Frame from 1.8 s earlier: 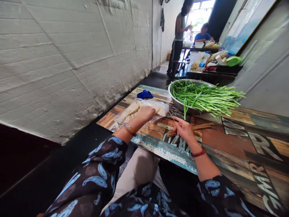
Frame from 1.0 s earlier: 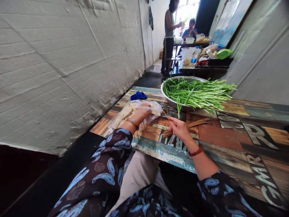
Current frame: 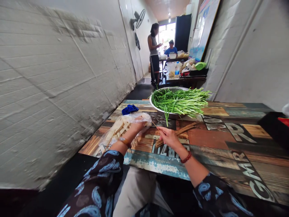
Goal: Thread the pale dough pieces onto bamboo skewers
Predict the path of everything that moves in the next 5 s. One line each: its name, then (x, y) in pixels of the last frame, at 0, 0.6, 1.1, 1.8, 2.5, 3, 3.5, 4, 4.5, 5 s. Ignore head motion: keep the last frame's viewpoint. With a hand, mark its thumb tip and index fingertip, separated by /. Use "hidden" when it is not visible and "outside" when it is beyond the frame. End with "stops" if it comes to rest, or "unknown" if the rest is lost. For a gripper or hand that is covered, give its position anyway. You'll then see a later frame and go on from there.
pale fan-shaped dough piece: hidden (141, 127) (127, 137) (159, 131) (156, 129) (153, 126) (151, 112) (144, 114) (145, 115) (147, 116)
bamboo skewer: (157, 127) (156, 129) (156, 143) (162, 131) (168, 120) (168, 118) (165, 117) (162, 122) (158, 131) (158, 130)
left hand: (145, 122)/(146, 121) (138, 127)/(140, 126) (121, 140)/(123, 139) (158, 145)/(158, 136) (159, 133)/(160, 131) (155, 130)/(156, 127) (152, 113)/(152, 109) (146, 114)/(145, 111) (146, 115)/(145, 112) (148, 116)/(147, 112)
right hand: (160, 131)/(155, 128) (158, 133)/(154, 130) (155, 144)/(156, 146) (160, 131)/(158, 131) (161, 130)/(159, 123) (164, 127)/(161, 122) (167, 125)/(163, 119) (163, 128)/(160, 128) (159, 134)/(156, 132) (161, 136)/(156, 131)

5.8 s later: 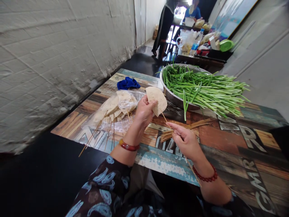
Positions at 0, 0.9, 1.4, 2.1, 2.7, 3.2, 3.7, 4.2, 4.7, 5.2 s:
left hand: (160, 101)/(157, 95) (160, 101)/(157, 93) (162, 102)/(158, 95) (164, 103)/(160, 96) (165, 104)/(162, 96) (165, 104)/(161, 97) (165, 103)/(160, 96) stops
right hand: (174, 135)/(165, 125) (173, 135)/(165, 125) (173, 133)/(165, 124) (172, 132)/(165, 123) (172, 132)/(165, 123) (172, 131)/(165, 122) (174, 131)/(167, 120) (174, 131)/(167, 121) stops

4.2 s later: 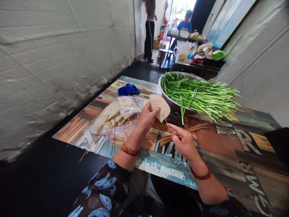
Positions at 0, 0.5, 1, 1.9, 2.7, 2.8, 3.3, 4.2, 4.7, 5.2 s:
bamboo skewer: (171, 130) (170, 127) (169, 126) stops
left hand: (164, 108)/(160, 102) (162, 108)/(160, 103) (162, 108)/(160, 103) (161, 110)/(160, 102) (162, 109)/(160, 101) (162, 109)/(160, 101) (163, 110)/(162, 102) (167, 112)/(166, 104) (162, 109)/(164, 106) (164, 109)/(165, 108)

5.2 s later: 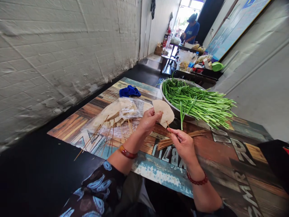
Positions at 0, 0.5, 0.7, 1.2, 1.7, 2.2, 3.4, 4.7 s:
left hand: (165, 113)/(165, 112) (167, 114)/(166, 111) (167, 114)/(166, 111) (167, 114)/(166, 111) (165, 114)/(161, 108) (168, 116)/(165, 110) (160, 110)/(161, 112) (160, 111)/(162, 113)

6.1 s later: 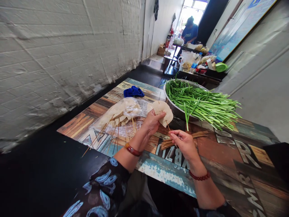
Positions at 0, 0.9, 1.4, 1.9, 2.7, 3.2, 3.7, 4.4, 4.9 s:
pale fan-shaped dough piece: (163, 113) (166, 111) (172, 110) (155, 112) (115, 113) (113, 112) (118, 110) (121, 112) (121, 112)
bamboo skewer: (170, 130) (174, 128) (180, 130) (162, 139) (108, 140) (106, 134) (103, 130) (105, 136) (105, 136)
clear plastic bag: (123, 116) (123, 116) (123, 116) (127, 117) (127, 117) (127, 116) (130, 117) stops
left hand: (169, 113)/(167, 109) (158, 104)/(166, 105) (162, 137)/(164, 133) (120, 114)/(115, 104) (110, 99)/(112, 101) (109, 96)/(112, 99) (113, 103)/(113, 105) (117, 117)/(119, 115) (117, 117)/(121, 111)
right hand: (170, 134)/(168, 133) (175, 131)/(173, 130) (180, 134)/(178, 131) (162, 143)/(161, 138) (101, 127)/(107, 130) (100, 125)/(105, 130) (100, 125)/(105, 125) (133, 125)/(134, 126) (115, 135)/(116, 133)

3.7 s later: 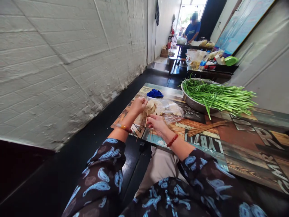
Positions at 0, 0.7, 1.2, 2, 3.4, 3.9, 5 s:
left hand: (147, 102)/(146, 103) (151, 112)/(152, 111) (151, 112)/(152, 108) (153, 110)/(157, 104) (156, 101)/(156, 90) (155, 105)/(156, 93) (153, 118)/(154, 111)
right hand: (145, 117)/(147, 117) (166, 116)/(166, 117) (156, 124)/(155, 123) (164, 115)/(161, 113) (161, 124)/(159, 121) (164, 115)/(161, 115) (163, 120)/(162, 121)

